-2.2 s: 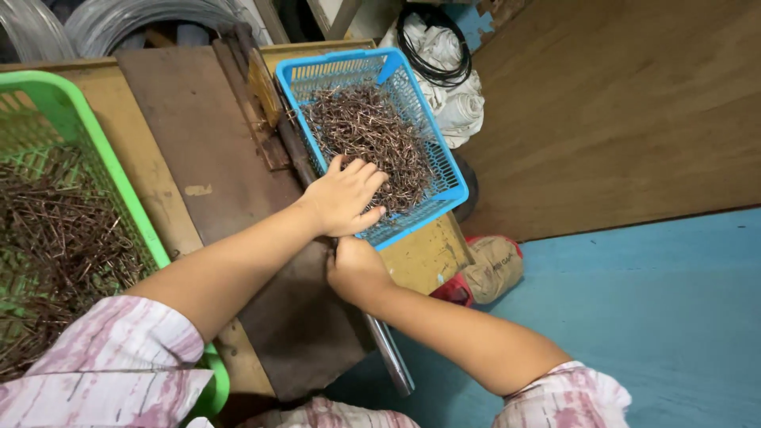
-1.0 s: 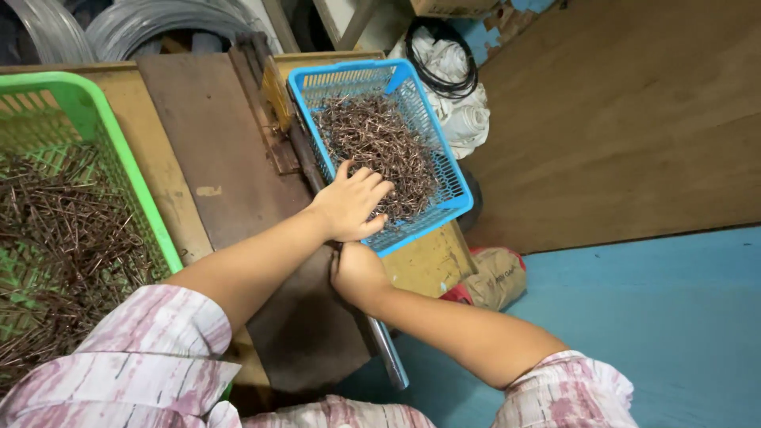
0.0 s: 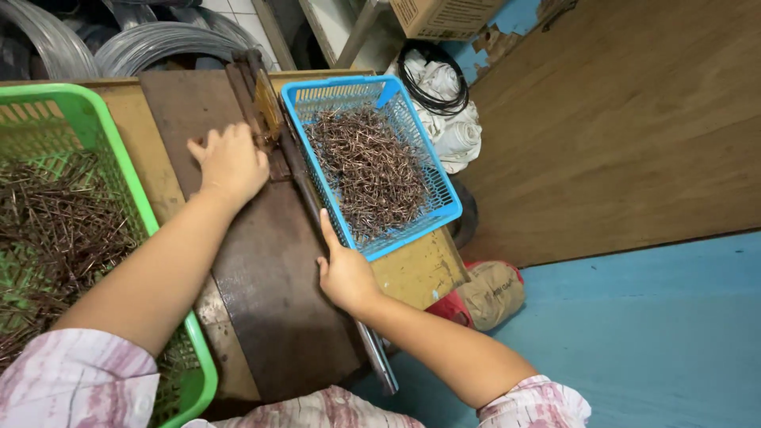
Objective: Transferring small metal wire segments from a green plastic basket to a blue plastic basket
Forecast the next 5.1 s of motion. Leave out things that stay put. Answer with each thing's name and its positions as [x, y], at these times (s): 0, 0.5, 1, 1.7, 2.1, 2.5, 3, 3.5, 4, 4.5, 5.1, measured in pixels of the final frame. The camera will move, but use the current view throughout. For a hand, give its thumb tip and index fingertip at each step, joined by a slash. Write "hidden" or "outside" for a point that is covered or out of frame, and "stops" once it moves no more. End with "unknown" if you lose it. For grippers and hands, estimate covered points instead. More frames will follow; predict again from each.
long steel lever handle of the bending press: [321, 228] [321, 231] [318, 230] [336, 219] [320, 232] [318, 232] [319, 234] [316, 234] [324, 230] [327, 211] [328, 213]
U-shaped copper wire piece: [265, 138] [269, 137] [267, 138] [282, 166] [298, 167] [286, 166] [333, 145] hidden hidden hidden hidden
left hand: [257, 157]/[247, 143] [263, 137]/[255, 138] [260, 141]/[251, 140] [275, 179]/[269, 175] [285, 183]/[284, 175] [278, 180]/[274, 169] [292, 168]/[243, 79] [286, 184]/[210, 88] [190, 234]/[117, 177] [117, 238]/[24, 202] [112, 267]/[92, 229]
right hand: [321, 263]/[325, 211] [324, 262]/[321, 212] [323, 264]/[319, 211] [335, 256]/[340, 192] [320, 264]/[327, 215] [321, 263]/[325, 216] [321, 263]/[327, 215] [320, 264]/[325, 216] [321, 256]/[324, 212] [327, 240]/[330, 197] [328, 243]/[330, 202]

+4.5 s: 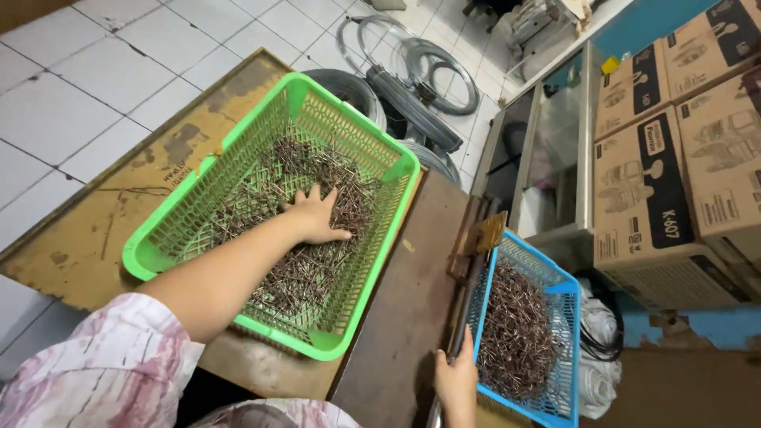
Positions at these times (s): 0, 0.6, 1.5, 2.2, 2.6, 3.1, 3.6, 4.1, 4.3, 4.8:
long steel lever handle of the bending press: [458, 333] [459, 335] [454, 345] [456, 347] [458, 347] [458, 336] [453, 333] [451, 347] [452, 347] [460, 340]
U-shaped copper wire piece: hidden hidden hidden [350, 208] [374, 209] [381, 217] [390, 231] [422, 244] [460, 248] [468, 250]
left hand: [353, 235]/[335, 187] [327, 247]/[339, 221] [345, 230]/[346, 228] [342, 213]/[342, 195] [370, 227]/[376, 217] [364, 232]/[369, 221] [369, 254]/[382, 233] [392, 250]/[396, 242] [417, 257]/[420, 247] [426, 244]/[443, 225]

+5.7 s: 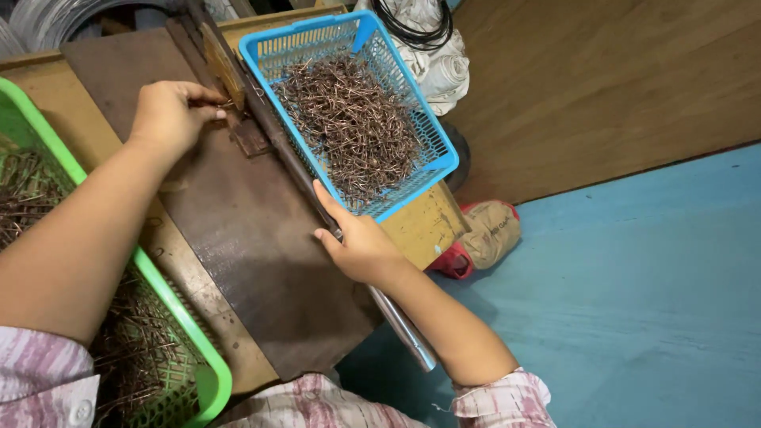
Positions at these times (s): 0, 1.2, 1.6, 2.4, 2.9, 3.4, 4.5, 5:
long steel lever handle of the bending press: [319, 202] [313, 206] [315, 209] [318, 217] [317, 215] [314, 211] [330, 199] [320, 218]
U-shaped copper wire piece: [234, 103] [227, 110] [227, 110] [227, 110] [227, 110] [227, 110] [235, 129] [264, 159]
left hand: [221, 111]/[223, 99] [199, 117]/[160, 65] [376, 188]/[380, 147] [377, 191]/[372, 153] [373, 194]/[368, 160] [367, 194]/[366, 161] [226, 129]/[223, 128] [249, 182]/[246, 169]
right hand: [319, 233]/[314, 182] [314, 236]/[320, 197] [319, 234]/[335, 234] [321, 236]/[336, 243] [317, 233]/[333, 245] [311, 233]/[323, 234] [333, 231]/[316, 164] [327, 251]/[317, 194]

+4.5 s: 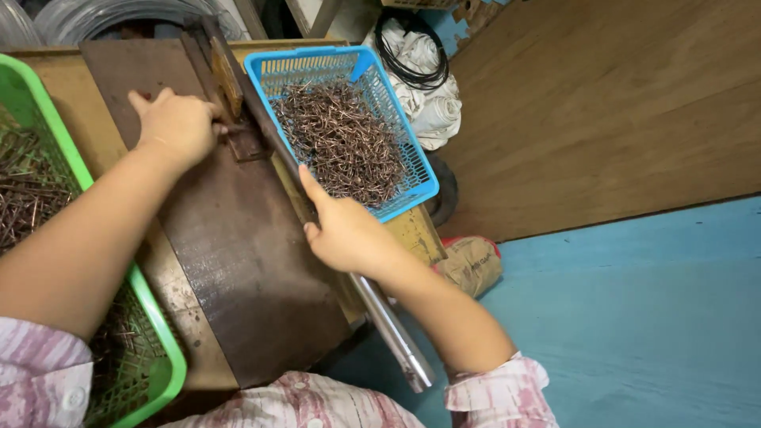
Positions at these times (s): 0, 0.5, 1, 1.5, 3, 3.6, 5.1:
long steel lever handle of the bending press: [312, 197] [300, 216] [295, 211] [296, 210] [312, 201] [306, 197] [306, 204]
U-shaped copper wire piece: [232, 127] [253, 153] hidden hidden hidden hidden hidden
left hand: [224, 130]/[221, 129] [237, 177]/[237, 165] [127, 183]/[126, 206] [217, 169]/[142, 58] [111, 249]/[63, 230] [57, 231]/[62, 227] outside
right hand: [310, 226]/[302, 164] [304, 247]/[300, 194] [300, 241]/[297, 191] [300, 240]/[297, 190] [310, 223]/[306, 173] [307, 225]/[305, 175] [304, 231]/[303, 182]

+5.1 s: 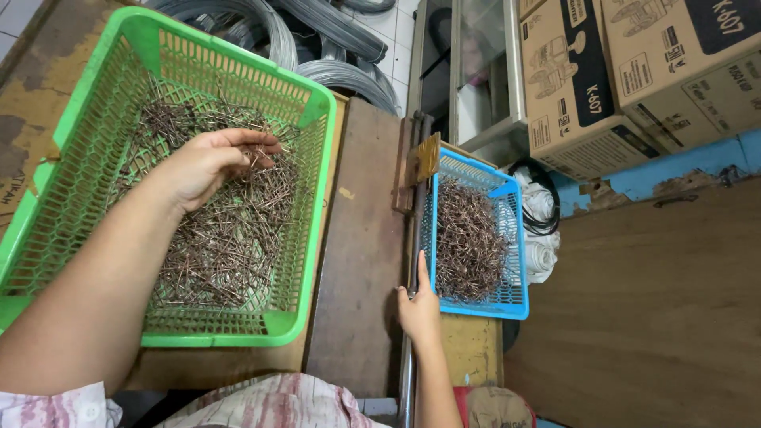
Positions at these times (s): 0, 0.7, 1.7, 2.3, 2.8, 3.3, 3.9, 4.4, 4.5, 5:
long steel lever handle of the bending press: [414, 271] [413, 268] [412, 270] [412, 270] [413, 271] [416, 267] [415, 267] [411, 268] [415, 266] [438, 255]
U-shaped copper wire piece: hidden hidden hidden hidden hidden [276, 196] [291, 179] [369, 183] [373, 181] [393, 174]
left hand: [245, 166]/[273, 139] [242, 172]/[228, 201] [236, 159]/[222, 165] [245, 161]/[230, 181] [257, 160]/[260, 158] [271, 200]/[277, 189] [287, 185]/[289, 171] [346, 191]/[351, 184] [352, 187]/[357, 185] [367, 164]/[364, 170]
right hand: [400, 291]/[421, 253] [400, 290]/[421, 252] [400, 290]/[421, 252] [400, 291]/[421, 252] [401, 292]/[421, 254] [403, 294]/[423, 256] [399, 296]/[422, 253] [397, 300]/[418, 258] [403, 300]/[421, 258] [427, 295]/[441, 251]

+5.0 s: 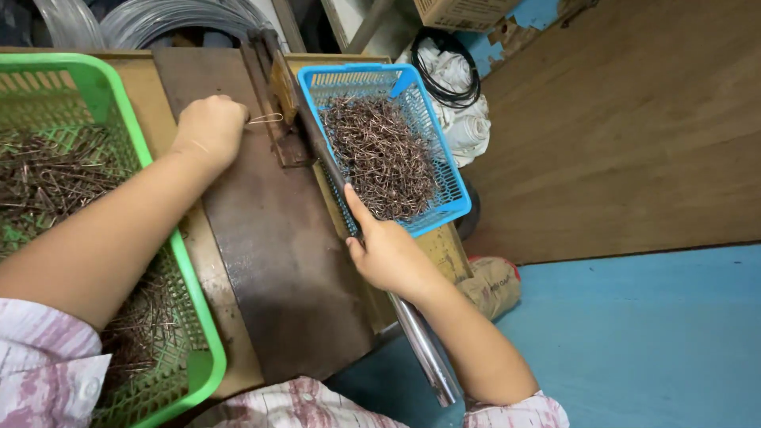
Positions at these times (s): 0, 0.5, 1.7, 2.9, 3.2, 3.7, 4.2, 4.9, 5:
long steel lever handle of the bending press: [345, 196] [346, 198] [335, 213] [334, 220] [338, 223] [338, 224] [339, 230] [332, 226] [333, 227]
U-shaped copper wire piece: [265, 119] [275, 120] [285, 119] stops
left hand: [231, 119]/[233, 127] [251, 129]/[254, 125] [272, 121]/[274, 114] [311, 131]/[325, 109] [392, 205]/[389, 170] [391, 206]/[384, 179] [391, 208]/[386, 181] [383, 213]/[381, 185] [383, 213]/[382, 184]
right hand: [352, 245]/[347, 189] [351, 243]/[347, 188] [336, 250]/[336, 197] [333, 248]/[344, 221] [333, 245]/[347, 239] [330, 252]/[346, 244] [333, 249]/[346, 243] [330, 249]/[341, 251] [331, 249]/[342, 250]

